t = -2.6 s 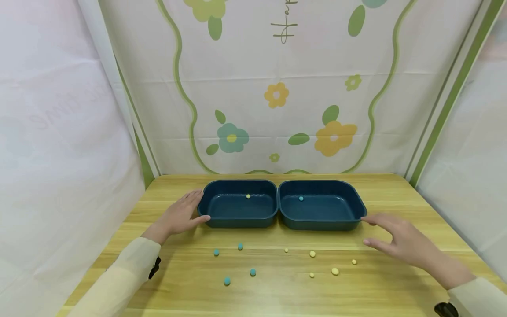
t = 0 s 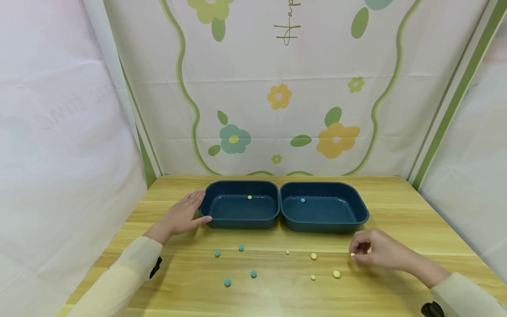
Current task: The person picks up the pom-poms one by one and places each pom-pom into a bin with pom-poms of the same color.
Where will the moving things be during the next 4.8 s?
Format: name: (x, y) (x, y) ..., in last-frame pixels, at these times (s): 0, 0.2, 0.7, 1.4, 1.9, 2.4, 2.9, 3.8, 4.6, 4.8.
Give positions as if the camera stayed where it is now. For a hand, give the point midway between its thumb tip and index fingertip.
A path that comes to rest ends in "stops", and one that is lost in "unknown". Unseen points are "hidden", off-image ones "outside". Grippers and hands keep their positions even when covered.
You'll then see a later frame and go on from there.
small yellow pom-pom: (353, 254) (346, 246) (318, 220) (282, 198) (259, 189) (246, 192) (247, 192) (255, 206) stops
right hand: (354, 260) (347, 252) (319, 226) (281, 202) (257, 192) (245, 195) (245, 195) (245, 189) (263, 188) (269, 193)

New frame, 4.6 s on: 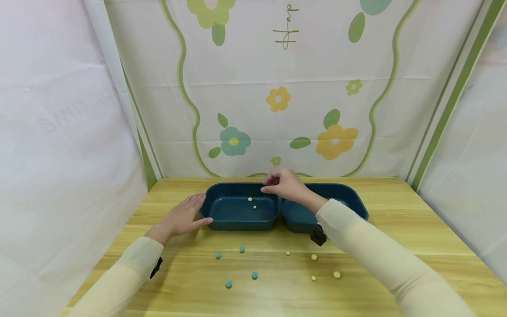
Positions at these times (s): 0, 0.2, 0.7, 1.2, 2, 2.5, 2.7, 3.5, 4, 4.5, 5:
large yellow pom-pom: (337, 275) (337, 275) (337, 275) (337, 275) (337, 275) (337, 275) (337, 274) (337, 273) (337, 269) (330, 250) (309, 227)
right hand: (262, 189) (269, 194) (293, 202) (320, 222) (334, 264) (336, 275) (336, 277) (336, 279) (335, 275) (329, 255) (307, 232)

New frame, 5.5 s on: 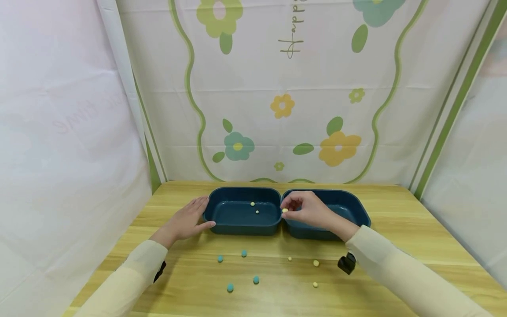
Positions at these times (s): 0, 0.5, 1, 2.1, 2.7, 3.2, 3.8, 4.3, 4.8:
large yellow pom-pom: (285, 210) (262, 198) (249, 195) (249, 217) stops
right hand: (282, 215) (258, 202) (245, 198) (245, 198) (247, 191) (256, 197) (277, 218) (295, 239) (307, 258)

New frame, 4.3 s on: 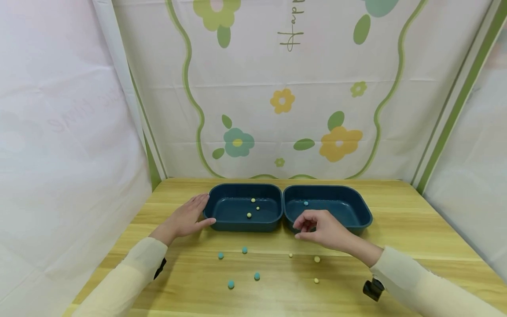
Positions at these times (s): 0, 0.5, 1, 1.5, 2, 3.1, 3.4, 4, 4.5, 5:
small yellow pom-pom: (317, 280) (317, 280) (317, 280) (317, 279) (316, 279) (302, 246) (290, 228) (266, 205) (255, 194) (248, 192)
right hand: (295, 237) (308, 256) (314, 279) (315, 286) (315, 286) (302, 250) (289, 233) (265, 209) (252, 196) (246, 194)

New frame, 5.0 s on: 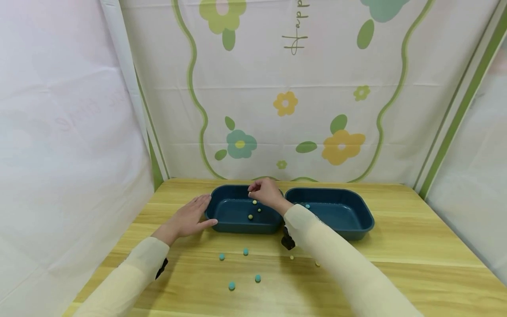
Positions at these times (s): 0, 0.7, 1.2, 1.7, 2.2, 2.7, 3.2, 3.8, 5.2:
small yellow pom-pom: (250, 194) (250, 210) stops
right hand: (248, 195) (248, 196) (250, 191) (262, 188) (279, 200) (298, 221) (310, 242) (318, 261) (317, 263)

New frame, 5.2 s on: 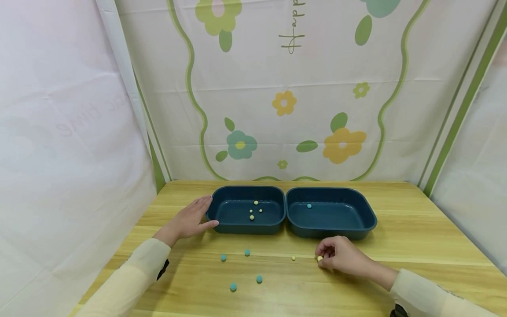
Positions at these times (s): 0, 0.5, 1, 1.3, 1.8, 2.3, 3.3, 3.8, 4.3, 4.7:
medium yellow pom-pom: (320, 258) (313, 246) (294, 224) (279, 212) (258, 199) (246, 194) (240, 195) (221, 207) stops
right hand: (318, 263) (312, 250) (293, 228) (278, 214) (257, 201) (245, 195) (238, 196) (238, 196) (241, 191) (244, 191)

